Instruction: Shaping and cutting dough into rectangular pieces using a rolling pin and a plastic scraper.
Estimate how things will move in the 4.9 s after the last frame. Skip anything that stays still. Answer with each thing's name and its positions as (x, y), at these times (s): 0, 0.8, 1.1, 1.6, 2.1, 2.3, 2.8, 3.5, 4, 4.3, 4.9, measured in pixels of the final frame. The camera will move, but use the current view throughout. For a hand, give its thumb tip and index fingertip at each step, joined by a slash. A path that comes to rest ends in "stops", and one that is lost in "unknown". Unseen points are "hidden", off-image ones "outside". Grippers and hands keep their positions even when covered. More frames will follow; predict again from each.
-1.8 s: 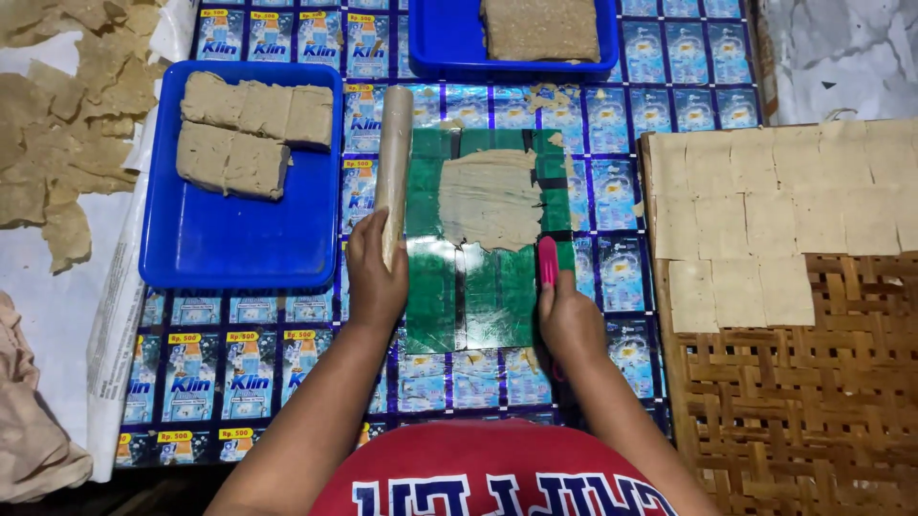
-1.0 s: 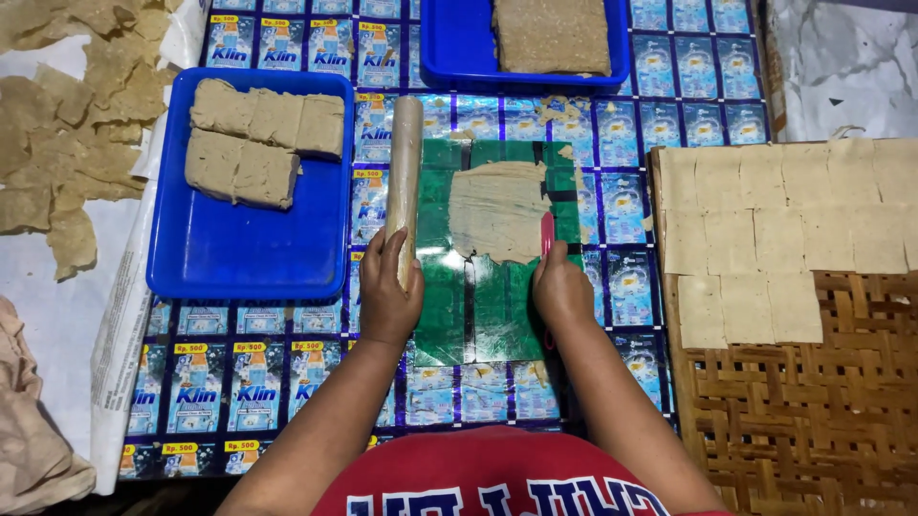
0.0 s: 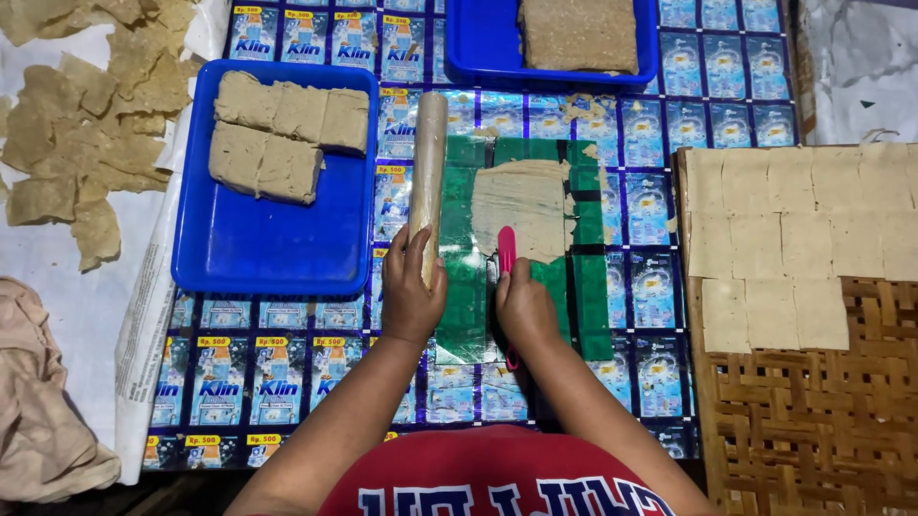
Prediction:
pink plastic scraper: (508, 280) (504, 227) (560, 220) (630, 194) (591, 190) (568, 187) (602, 201) (611, 240) (544, 239) (583, 262) (507, 300)
right hand: (503, 275)/(516, 272) (503, 215)/(515, 214) (559, 218)/(567, 209) (616, 198)/(610, 192) (565, 202)/(571, 197) (553, 195)/(552, 194) (582, 203)/(582, 199) (594, 247)/(590, 241) (521, 247)/(530, 242) (574, 257)/(583, 262) (516, 307)/(501, 276)

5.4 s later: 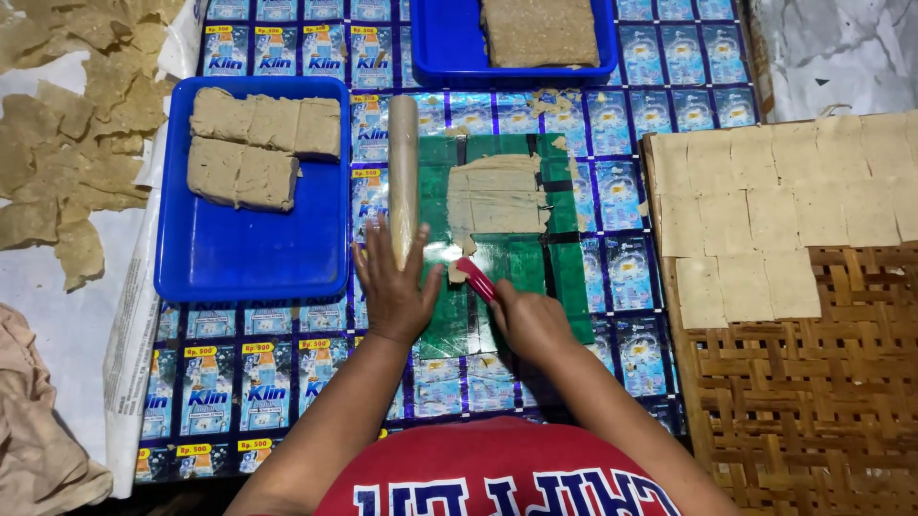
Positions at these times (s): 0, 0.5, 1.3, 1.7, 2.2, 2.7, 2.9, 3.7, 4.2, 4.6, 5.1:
pink plastic scraper: (495, 298) (549, 264) (556, 228) (588, 240) (591, 272) (574, 230) (589, 231) (602, 241) stops
thin rectangular dough piece: (503, 205) (503, 205) (503, 205) (503, 205) (503, 205) (503, 205) (497, 197) (532, 231) (658, 295) (875, 228) (862, 278)
ragged dough trimmings: (460, 208) (464, 189) stops
left hand: (429, 260)/(408, 224) (450, 276)/(456, 257) (441, 274)/(452, 246) (441, 270)/(446, 242) (467, 258)/(458, 227) (521, 232)/(512, 194) (508, 220)/(512, 192) (481, 214)/(519, 206) (598, 266)/(633, 277) (626, 307)/(620, 261) (609, 306)/(603, 261)
right hand: (492, 305)/(500, 298) (546, 261)/(558, 260) (554, 223)/(565, 221) (583, 234)/(583, 236) (592, 272)/(570, 257) (554, 220)/(566, 229) (593, 232)/(572, 220) (591, 228)/(543, 225) (695, 295)/(681, 283) (892, 247)/(894, 249) (872, 298)/(884, 295)

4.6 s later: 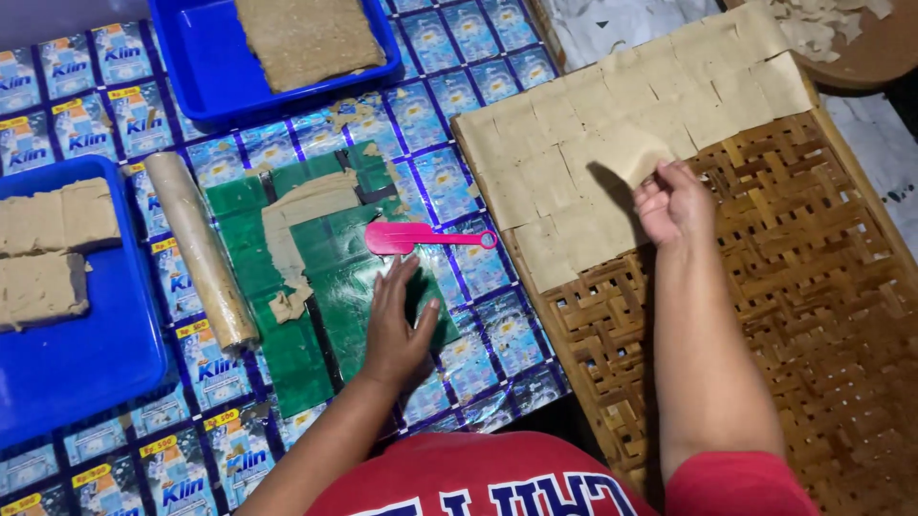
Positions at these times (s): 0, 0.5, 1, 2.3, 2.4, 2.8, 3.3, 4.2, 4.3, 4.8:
pink plastic scraper: (426, 238) (426, 238) (426, 238) (317, 261) (318, 253) (243, 314) (114, 331) outside (88, 323) (357, 242)
thin rectangular dough piece: (633, 155) (664, 196) (663, 201) (604, 226) stops
thick block of tan dough: (47, 287) (47, 287) (47, 287) (47, 287) (47, 287) (47, 287) (73, 272) (87, 283) (163, 263) (290, 196)
ragged dough trimmings: (283, 222) (283, 222) (283, 222) (269, 232) (275, 226) (183, 229) stops
left hand: (435, 301)/(416, 260) (424, 305)/(401, 266) (420, 306)/(394, 268) (262, 361)/(227, 330) (261, 361)/(226, 331) (158, 380)/(145, 341) (45, 289)/outside (81, 293)/(66, 256) (159, 270)/(148, 233) (305, 227)/(281, 171)
right hand: (655, 165)/(658, 166) (678, 209)/(686, 204) (680, 221)/(683, 215) (322, 269)/(304, 253) (330, 254)/(328, 246) (257, 303)/(259, 303) (157, 310)/(161, 318) (172, 334)/(175, 320) (241, 309)/(242, 302) (425, 261)/(419, 241)

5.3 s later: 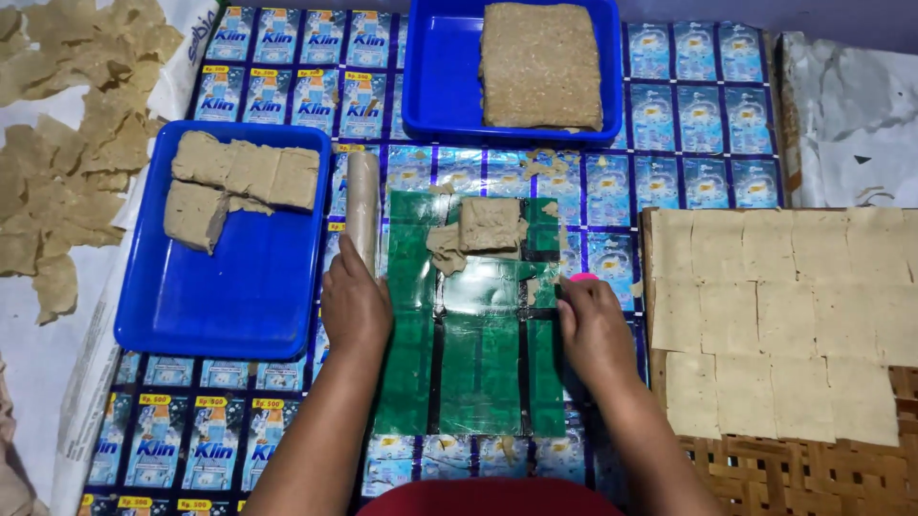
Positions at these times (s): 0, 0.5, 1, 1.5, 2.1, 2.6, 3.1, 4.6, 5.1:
beige rolling pin: (360, 244) (361, 253) (476, 246) (492, 248) (486, 268) (484, 252) (483, 270) (479, 282) (484, 248)
pink plastic scraper: (592, 315) (568, 340) stops
left hand: (383, 282)/(340, 236) (374, 308)/(326, 255) (471, 273)/(479, 222) (459, 226)/(443, 228) (440, 240)/(434, 242) (445, 236)/(439, 205) (438, 234)/(429, 197) (441, 260)/(433, 220) (440, 204)/(427, 161)
right hand: (562, 305)/(563, 279) (457, 250)/(443, 220) (515, 213)/(534, 217) (539, 216)/(546, 227) (543, 238)/(551, 233) (527, 239)/(548, 201) (529, 239)/(544, 193) (520, 268)/(554, 219) (523, 203)/(547, 156)

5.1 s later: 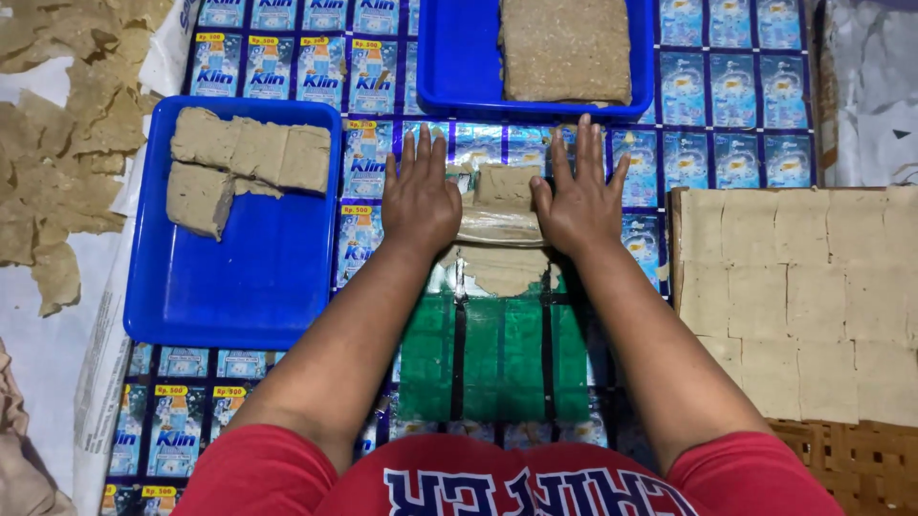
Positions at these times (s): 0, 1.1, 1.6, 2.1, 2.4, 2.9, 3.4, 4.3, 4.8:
beige rolling pin: (499, 226) (491, 247) (489, 252) (493, 293) (489, 270) (489, 260) (494, 320) (483, 372) (498, 367)
pink plastic scraper: (611, 301) (611, 301) (611, 301) (611, 301) (611, 301) (611, 301) (605, 315) (539, 306) (487, 274)
left hand: (451, 184)/(438, 140) (452, 230)/(440, 196) (446, 236)/(443, 201) (442, 321)/(441, 279) (452, 263)/(443, 223) (453, 242)/(446, 211) (439, 333)/(438, 295) (459, 337)/(454, 314) (466, 276)/(450, 231)
right hand: (536, 182)/(560, 134) (530, 224)/(555, 184) (525, 232)/(544, 192) (528, 325)/(548, 274) (522, 266)/(555, 217) (520, 243)/(545, 199) (608, 291)/(621, 278) (544, 292)/(557, 269) (494, 274)/(509, 247)

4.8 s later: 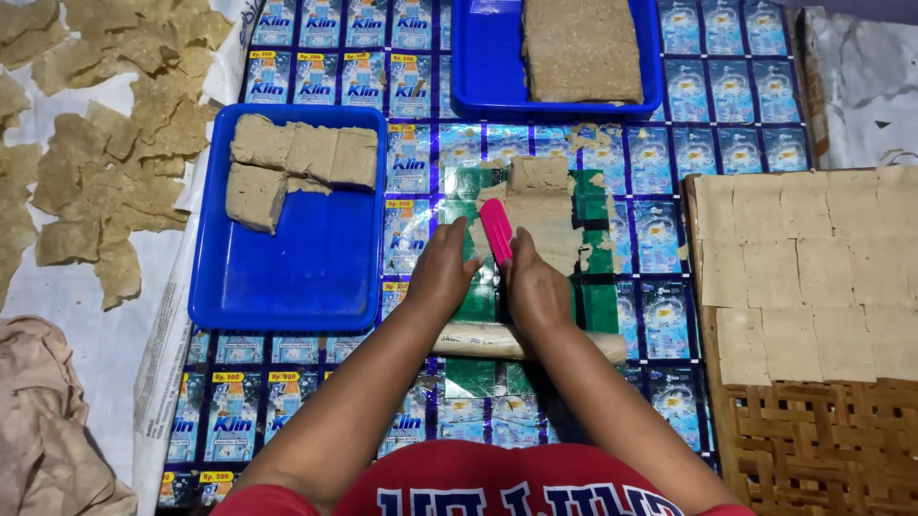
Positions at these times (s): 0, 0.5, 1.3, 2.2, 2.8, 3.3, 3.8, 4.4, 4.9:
beige rolling pin: (522, 343) (522, 343) (522, 343) (508, 338) (522, 255) (517, 248) (517, 245) (519, 208) (514, 257)
pink plastic scraper: (506, 255) (503, 253) (635, 260) (652, 258) stops
left hand: (480, 262)/(463, 218) (484, 261)/(470, 218) (532, 257)/(530, 247) (482, 285)/(478, 265) (482, 245)/(478, 214) (474, 228)/(466, 190) (476, 234)/(464, 195) (464, 166)/(449, 118) (463, 275)/(459, 237)
right hand: (508, 260)/(523, 232) (507, 272)/(510, 259) (625, 270)/(634, 261) (539, 373)/(532, 322) (542, 256)/(563, 203) (547, 234)/(581, 187) (550, 235)/(575, 192) (551, 158)/(571, 110) (549, 266)/(575, 219)

